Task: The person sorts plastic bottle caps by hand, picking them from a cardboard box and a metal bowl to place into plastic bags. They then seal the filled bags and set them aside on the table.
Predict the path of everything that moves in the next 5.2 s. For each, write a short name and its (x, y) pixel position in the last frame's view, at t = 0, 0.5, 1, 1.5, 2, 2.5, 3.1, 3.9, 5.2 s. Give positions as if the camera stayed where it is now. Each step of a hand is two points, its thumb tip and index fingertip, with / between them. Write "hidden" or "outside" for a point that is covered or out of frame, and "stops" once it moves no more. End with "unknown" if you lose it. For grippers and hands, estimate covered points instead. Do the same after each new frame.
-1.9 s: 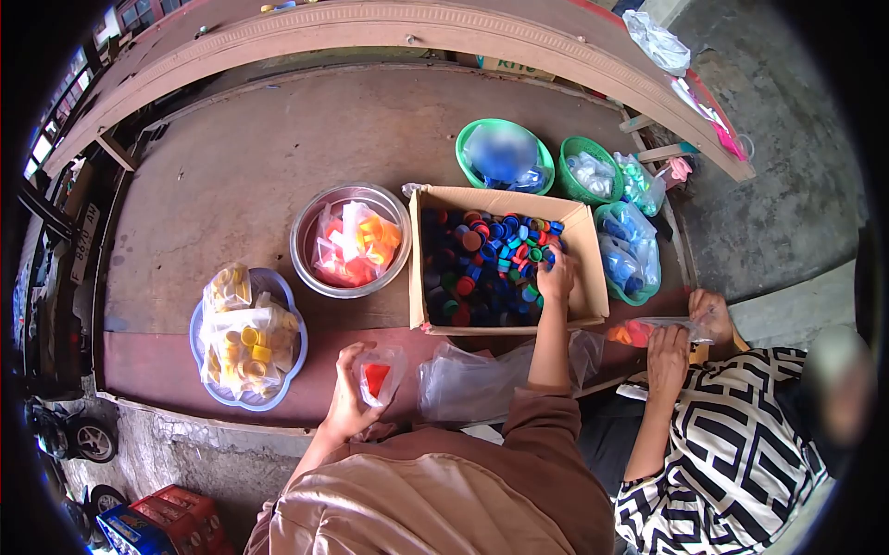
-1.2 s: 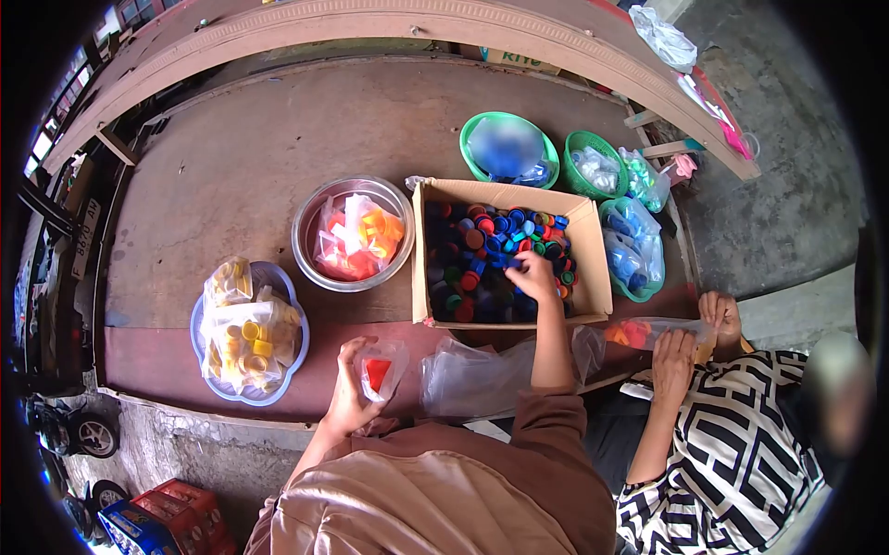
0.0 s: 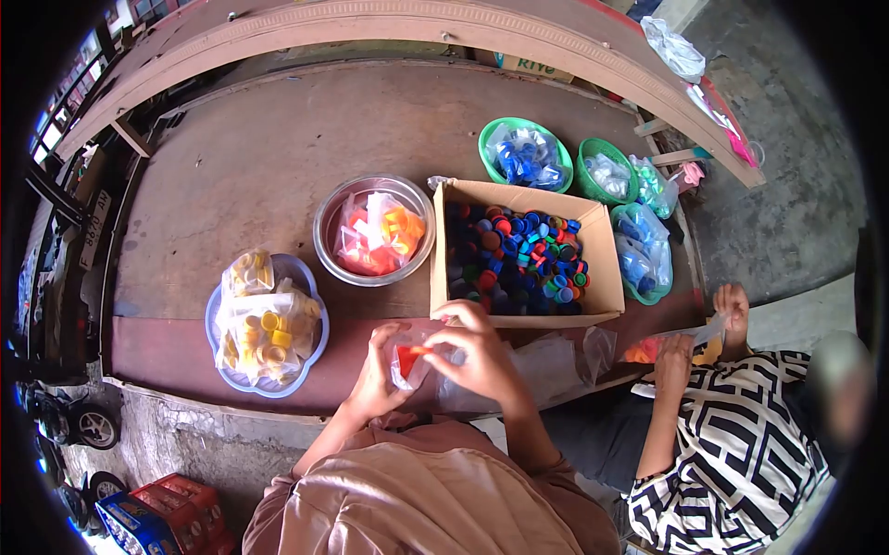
clear plastic bag of red-orange caps: (410, 359) (398, 374) (416, 339) (396, 369) (411, 358) (427, 373) (432, 343) (391, 367) (410, 341)
left hand: (419, 373)/(397, 328) (417, 379)/(383, 338) (341, 360)/(319, 297) (320, 336)/(318, 317) (358, 340)/(401, 336) (388, 335)/(418, 334) (396, 347)/(404, 328) (405, 387)/(383, 323) (424, 367)/(410, 314)
right hand: (431, 356)/(435, 345) (411, 372)/(408, 354) (444, 338)/(435, 324) (422, 361)/(409, 348) (458, 347)/(448, 348) (474, 388)/(468, 385) (463, 377)/(464, 325) (388, 392)/(384, 349) (519, 265)/(520, 260)

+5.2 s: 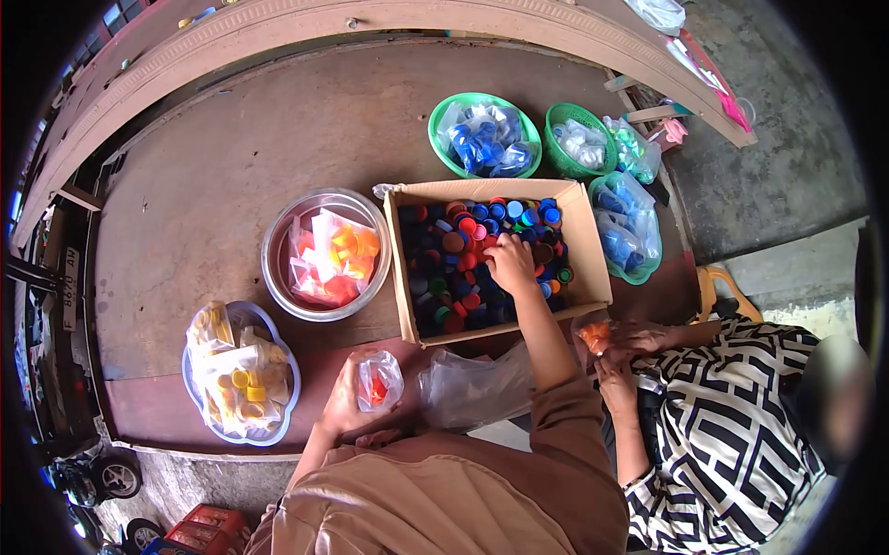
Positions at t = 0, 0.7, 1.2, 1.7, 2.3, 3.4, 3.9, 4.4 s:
right hand: (489, 263)/(489, 257) (493, 270)/(501, 273) (407, 336)/(404, 322) (468, 259)/(472, 253) (483, 285)/(482, 277) (448, 297)/(449, 289) (480, 248)/(487, 241) (461, 261)/(467, 260)

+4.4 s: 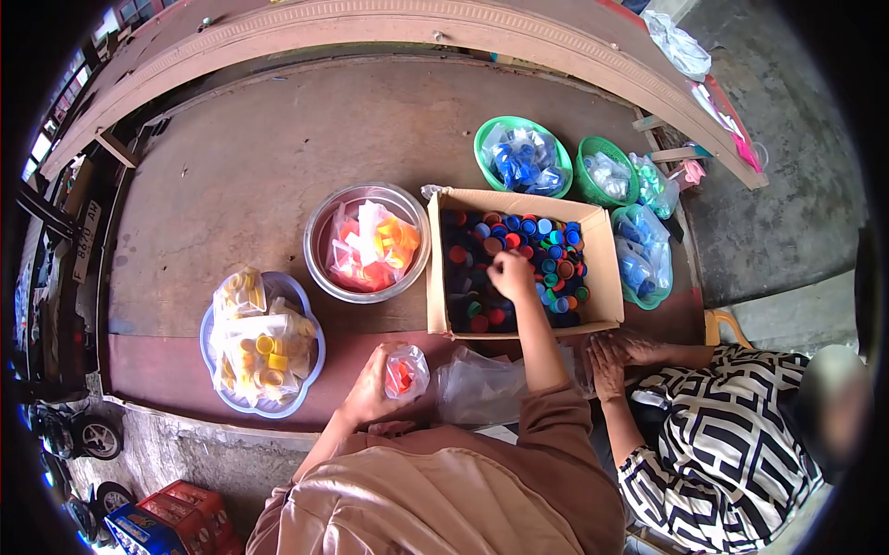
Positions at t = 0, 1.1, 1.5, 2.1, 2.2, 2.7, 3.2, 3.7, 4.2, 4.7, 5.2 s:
clear plastic bag of red-orange caps: (404, 373) (403, 378) (402, 377) (399, 379) (399, 380) (402, 383) (401, 389) (403, 399) (413, 419) (405, 395) (398, 379)
left hand: (417, 397)/(402, 344) (416, 400)/(400, 351) (415, 400)/(394, 349) (414, 404)/(393, 350) (414, 405)/(393, 352) (413, 405)/(396, 356) (414, 408)/(396, 362) (419, 414)/(398, 377) (429, 431)/(401, 396) (417, 411)/(399, 371) (411, 395)/(393, 356)
right hand: (492, 267)/(497, 266) (475, 267)/(475, 259) (454, 258)/(457, 252) (464, 253)/(477, 227) (463, 260)/(478, 232) (478, 285)/(490, 266) (533, 262)/(525, 263) (517, 263)/(528, 258) (490, 257)/(500, 227) (496, 256)/(504, 251) (479, 253)/(484, 238)

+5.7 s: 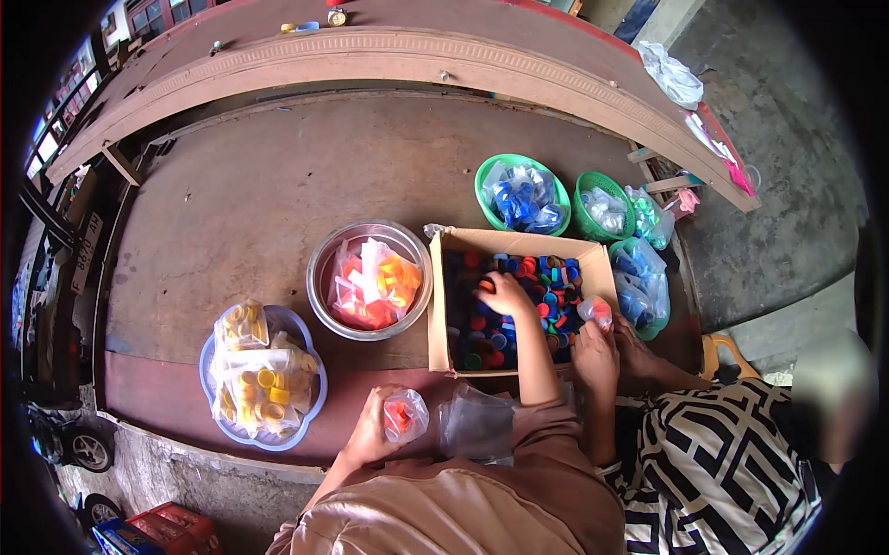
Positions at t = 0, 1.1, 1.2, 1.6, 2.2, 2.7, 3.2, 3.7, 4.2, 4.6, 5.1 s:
clear plastic bag of red-orange caps: (403, 415) (403, 410) (403, 413) (402, 415) (392, 435) (383, 453) (391, 443) (404, 430) (401, 426) stops
right hand: (474, 294)/(490, 278) (367, 225)/(348, 237) (352, 243)/(332, 262) (336, 263)/(310, 290) (468, 348)/(478, 320) (468, 347)/(479, 312) (473, 320)/(484, 318) (469, 316)/(482, 315) (484, 302)/(498, 285) (477, 287)/(495, 267) (486, 285)/(493, 273)

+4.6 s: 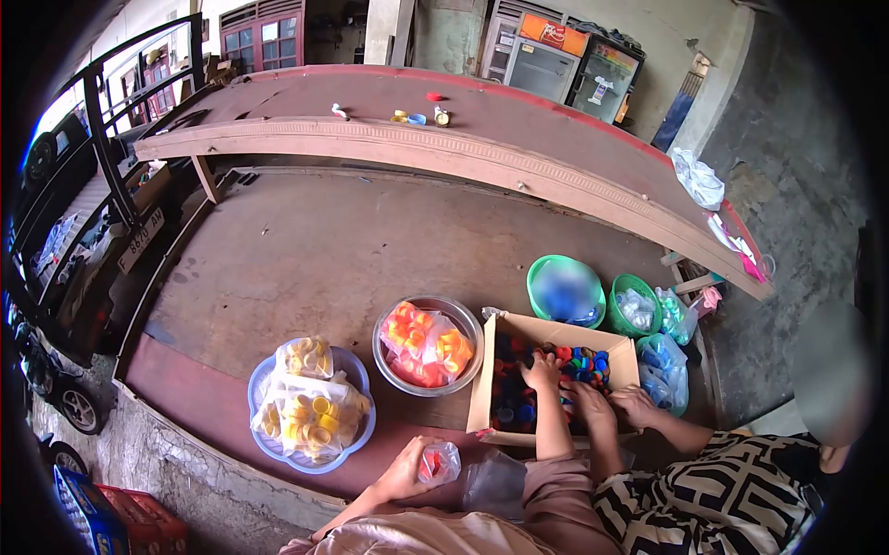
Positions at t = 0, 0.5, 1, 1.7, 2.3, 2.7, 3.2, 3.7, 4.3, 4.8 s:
right hand: (518, 366)/(535, 351) (525, 365)/(533, 356) (516, 373)/(518, 366) (553, 368)/(567, 362) (586, 350)/(583, 351) (565, 381)/(565, 372) (568, 366)/(568, 363) (455, 450)/(455, 442) (589, 366)/(592, 368) (585, 368)/(590, 366)

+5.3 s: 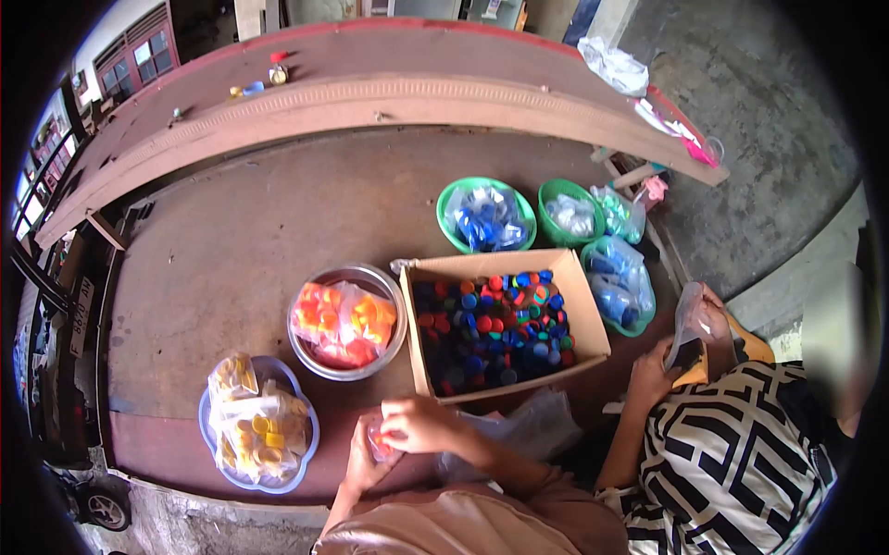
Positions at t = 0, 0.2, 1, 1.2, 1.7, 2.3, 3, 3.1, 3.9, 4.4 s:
right hand: (388, 436)/(392, 429) (403, 421)/(397, 408) (547, 292)/(551, 291) (537, 291)/(542, 290) (465, 325)/(466, 320) (460, 335)/(461, 328) (463, 328)/(467, 321) (461, 326)/(465, 319) (458, 325)/(469, 322) (464, 333)/(472, 319)

